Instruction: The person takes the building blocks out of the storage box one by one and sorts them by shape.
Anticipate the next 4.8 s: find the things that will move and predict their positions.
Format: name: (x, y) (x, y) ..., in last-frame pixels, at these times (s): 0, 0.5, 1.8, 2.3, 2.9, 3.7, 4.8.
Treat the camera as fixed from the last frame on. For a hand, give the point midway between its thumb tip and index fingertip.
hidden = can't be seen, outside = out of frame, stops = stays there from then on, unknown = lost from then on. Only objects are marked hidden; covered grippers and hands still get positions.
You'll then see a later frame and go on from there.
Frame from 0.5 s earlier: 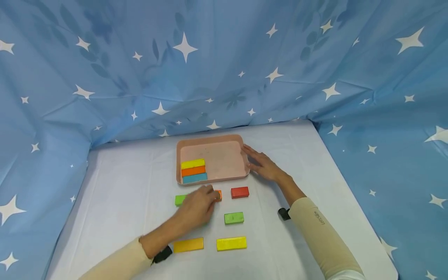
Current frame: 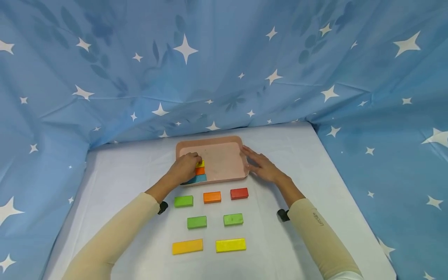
long yellow block: (194, 164) (203, 162) (194, 207) (190, 265) (188, 275) stops
long orange block: (194, 172) (194, 172) (194, 172) (194, 172) (194, 172) (194, 172) (201, 167)
left hand: (201, 165) (209, 161) (200, 211) (196, 270) outside (199, 278) (205, 169)

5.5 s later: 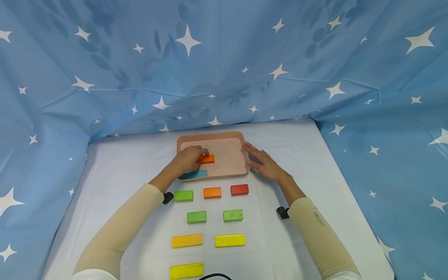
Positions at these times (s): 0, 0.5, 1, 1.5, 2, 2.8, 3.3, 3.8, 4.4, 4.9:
long orange block: (203, 159) (219, 184) (235, 251) (232, 267) stops
long blue block: (195, 174) (195, 174) (195, 174) (195, 174) (195, 174) (194, 175) (197, 173) (202, 170) (201, 168) (197, 182)
left hand: (208, 160) (223, 188) (238, 255) (237, 273) (237, 275) (199, 172) (199, 174) (203, 171) (202, 169) (198, 184)

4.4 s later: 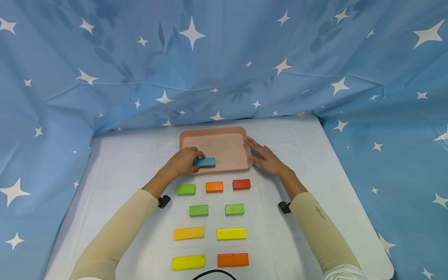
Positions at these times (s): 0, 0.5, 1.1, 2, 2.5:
long blue block: (204, 163) (200, 177) (209, 239) (211, 246) (211, 246)
left hand: (205, 164) (200, 179) (208, 242) (212, 250) (211, 250)

